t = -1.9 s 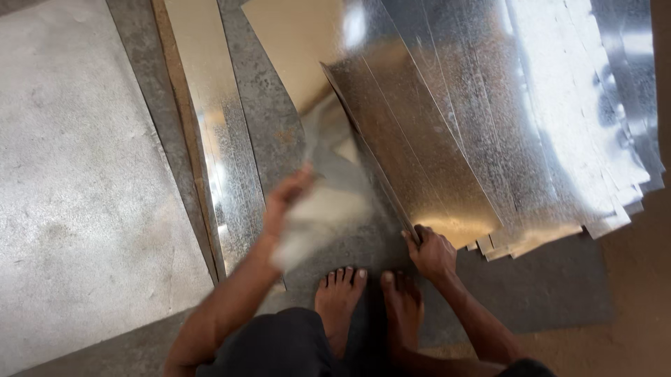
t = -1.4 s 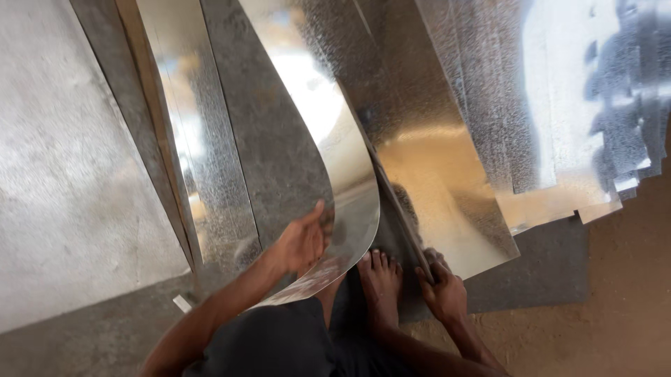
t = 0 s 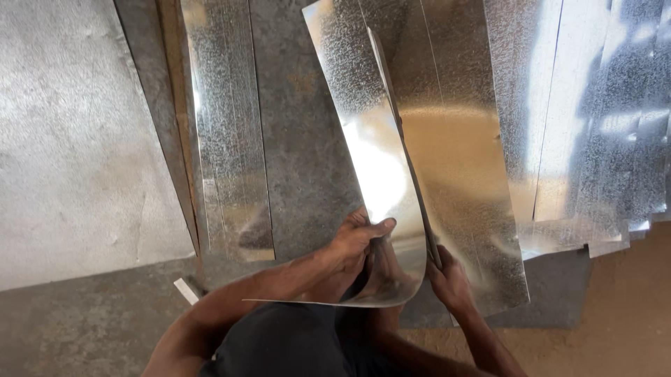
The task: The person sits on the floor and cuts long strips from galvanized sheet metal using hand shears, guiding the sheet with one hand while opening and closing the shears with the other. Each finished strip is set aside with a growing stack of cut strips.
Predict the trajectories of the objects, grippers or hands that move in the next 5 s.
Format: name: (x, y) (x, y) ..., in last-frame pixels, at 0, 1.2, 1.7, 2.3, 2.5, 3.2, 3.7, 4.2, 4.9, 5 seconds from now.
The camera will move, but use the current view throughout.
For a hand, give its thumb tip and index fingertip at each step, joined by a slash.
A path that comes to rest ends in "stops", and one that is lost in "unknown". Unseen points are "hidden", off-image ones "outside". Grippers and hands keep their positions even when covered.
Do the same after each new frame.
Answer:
long rusty hand shears: (412, 170) (366, 146) (366, 146) (366, 146) (372, 190) (417, 228) (415, 223) (412, 220) (413, 226) (416, 227)
narrow galvanized metal strip: (393, 204) (224, 100) (237, 110) stops
long galvanized metal sheet: (456, 147) (456, 147) (460, 178) (350, 86) (363, 80) (385, 89) (389, 96) (386, 87) (391, 101) (394, 102)
left hand: (391, 223)/(392, 215) (222, 74)/(208, 66) (327, 218)/(329, 204) (323, 163)/(336, 164) (339, 152)/(341, 145) (377, 144)/(368, 140) (380, 155)/(384, 148) (375, 148)/(369, 137) (384, 198)/(382, 189) (387, 215)/(384, 205)
right hand: (427, 257)/(429, 249) (398, 256)/(419, 245) (528, 261)/(525, 269) (413, 236)/(421, 228) (376, 247)/(398, 226) (428, 329)/(425, 320) (423, 322)/(424, 315) (425, 317)/(432, 336) (421, 322)/(425, 315) (426, 324)/(423, 311)

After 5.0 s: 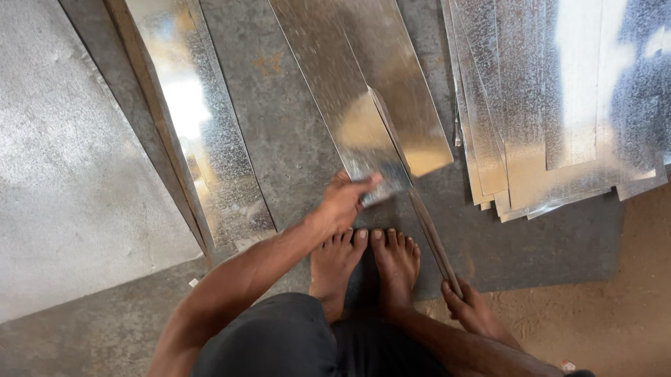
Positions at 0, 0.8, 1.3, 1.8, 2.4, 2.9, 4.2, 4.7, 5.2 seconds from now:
long rusty hand shears: (414, 194) (403, 160) (401, 145) (396, 138) (384, 94) (380, 107) (408, 145) (398, 121) (389, 90)
long galvanized metal sheet: (362, 63) (388, 88) stops
narrow galvanized metal strip: hidden (347, 110) (353, 118) (347, 109) (349, 95) (321, 82) (372, 141) (375, 155) (380, 161)
left hand: (382, 186)/(379, 177) (380, 169)/(380, 167) (383, 180)/(387, 178) (385, 187)/(386, 191) (384, 181)/(394, 182) (287, 166)/(324, 169) (382, 168)/(382, 161) (385, 184)/(388, 176) (385, 194)/(388, 181)
right hand: (442, 292)/(440, 279) (435, 255)/(436, 247) (432, 245)/(445, 212) (430, 247)/(433, 240) (411, 202)/(418, 184) (412, 209)/(424, 210) (439, 243)/(441, 240) (423, 218)/(429, 209) (413, 172)/(415, 161)

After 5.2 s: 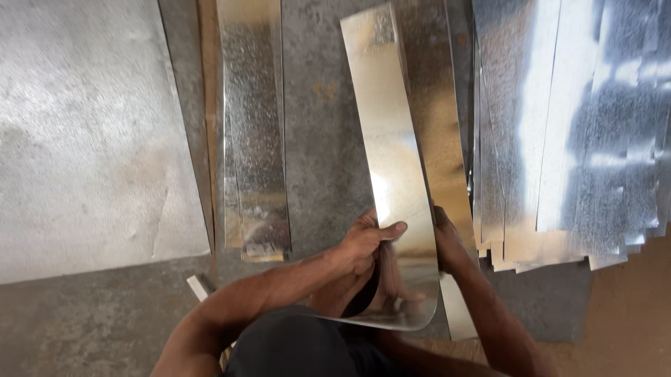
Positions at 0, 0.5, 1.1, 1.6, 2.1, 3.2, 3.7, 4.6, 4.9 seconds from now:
long rusty hand shears: (419, 136) (410, 124) (406, 130) stops
long galvanized metal sheet: (442, 141) (442, 141) (442, 141) (501, 194) (555, 128) (374, 104) (374, 104) (297, 84) (281, 71)
narrow galvanized metal strip: (404, 194) (299, 136) (261, 112) (261, 112) (261, 112) hidden hidden hidden hidden
wide galvanized metal sheet: hidden hidden hidden hidden hidden (539, 159) (542, 144) (540, 162) (552, 150)
left hand: (403, 224)/(404, 213) (302, 106)/(300, 98) (269, 106)/(222, 72) (383, 244)/(385, 228) (443, 283)/(435, 202) (285, 194)/(274, 179) (363, 214)/(362, 197) (258, 178)/(250, 168) (258, 188)/(248, 188)
right hand: (424, 211)/(424, 202) (406, 215)/(409, 230) (458, 275)/(485, 266) (561, 308)/(560, 308) (552, 204)/(547, 191) (561, 236)/(581, 247) (515, 215)/(537, 213) (574, 255)/(575, 258) (564, 246)/(571, 244)

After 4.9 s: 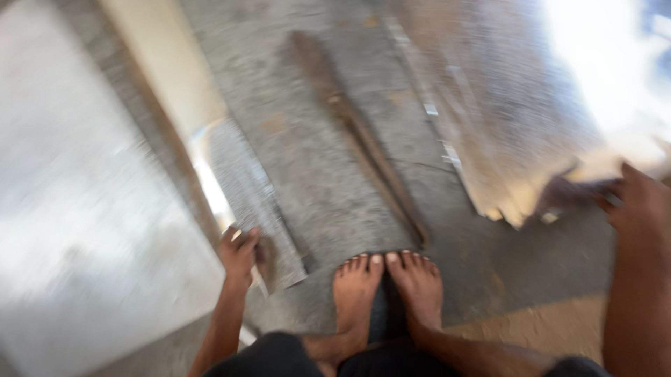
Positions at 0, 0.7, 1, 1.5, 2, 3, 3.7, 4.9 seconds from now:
long rusty hand shears: (354, 131) (354, 131) (354, 131) (387, 168) (422, 208) (430, 211) stops
long galvanized metal sheet: (204, 131) (216, 151) stops
wide galvanized metal sheet: (535, 73) (457, 95) (443, 93) (386, 100) (385, 73) (400, 96) (407, 99) (418, 91)
left hand: (258, 227)/(250, 231) (377, 163)/(392, 176) (394, 186)/(398, 183) (384, 207)/(382, 194) (367, 134)/(367, 129) (380, 158)/(370, 153) (386, 158)/(384, 152) (399, 194)/(398, 186)
right hand: (593, 170)/(603, 164) (506, 241)/(499, 239) (508, 217)/(497, 218) (409, 232)/(414, 211) (403, 269)/(404, 258) (468, 316)/(458, 322) (473, 313)/(472, 309) (468, 300)/(472, 292)

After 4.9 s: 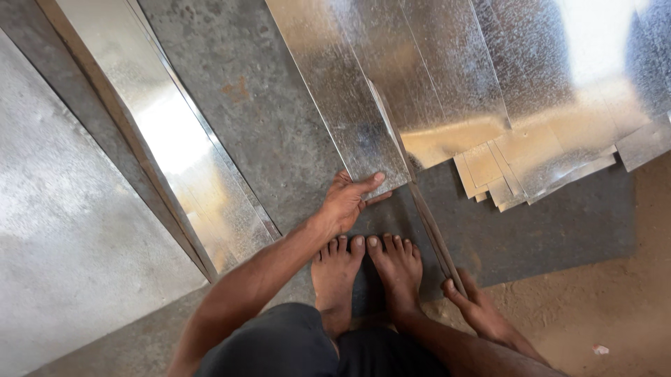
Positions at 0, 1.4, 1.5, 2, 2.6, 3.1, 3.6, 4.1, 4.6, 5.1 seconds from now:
long rusty hand shears: (416, 191) (408, 165) (407, 167) (398, 146) (386, 116) (368, 92) (391, 149) (415, 170) (406, 163) (390, 135)
wide galvanized metal sheet: (414, 58) (408, 106) stops
narrow galvanized metal strip: hidden (351, 126) (350, 124) (353, 135) (349, 126) (341, 117) (329, 134) (362, 150) (372, 174) (377, 189)
left hand: (382, 174)/(381, 163) (386, 189)/(389, 184) (387, 196)/(391, 191) (388, 203)/(396, 202) (386, 206)/(395, 200) (378, 196)/(389, 199) (309, 234)/(361, 248) (371, 165)/(373, 158) (379, 188)/(380, 182) (383, 208)/(387, 201)
right hand: (447, 280)/(450, 268) (454, 272)/(457, 261) (445, 272)/(448, 257) (442, 251)/(446, 220) (419, 209)/(424, 183) (402, 197)/(408, 179) (432, 245)/(442, 244) (449, 260)/(454, 262) (440, 251)/(447, 261) (422, 229)/(428, 219)

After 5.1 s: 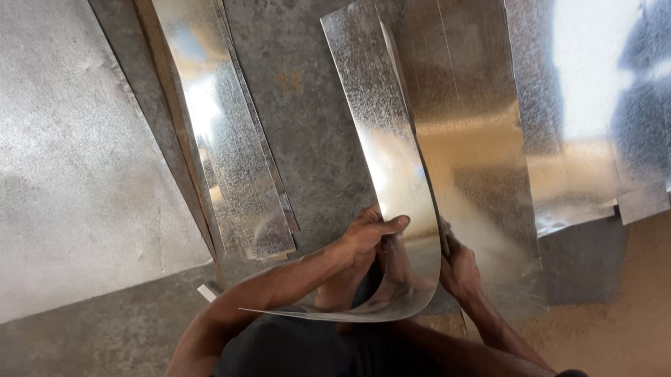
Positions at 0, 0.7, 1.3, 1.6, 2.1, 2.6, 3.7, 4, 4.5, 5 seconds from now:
long rusty hand shears: (421, 152) (405, 135) (388, 151) (388, 151) (388, 151) (405, 156) (431, 198) (432, 200) (429, 202) (429, 210)
wide galvanized metal sheet: (470, 147) (470, 147) (468, 167) (476, 151) (382, 71) (390, 26) (407, 70) (405, 62) (401, 59) (411, 87)
narrow galvanized metal strip: (404, 199) (373, 177) (226, 99) (218, 103) stops
left hand: (404, 219)/(406, 213) (366, 172)/(364, 166) (219, 70)/(180, 54) (322, 146)/(310, 125) (362, 174)/(373, 175) (373, 90)/(379, 84) (390, 137)/(393, 128) (386, 129)/(383, 123) (384, 128)/(380, 119) (395, 184)/(394, 177)
right hand: (431, 245)/(436, 238) (415, 222)/(429, 215) (501, 261)/(547, 249) (591, 227)/(582, 240) (519, 195)/(511, 192) (433, 246)/(452, 232) (448, 307)/(446, 291) (454, 299)/(455, 286) (446, 296)/(453, 313) (446, 299)/(454, 314)

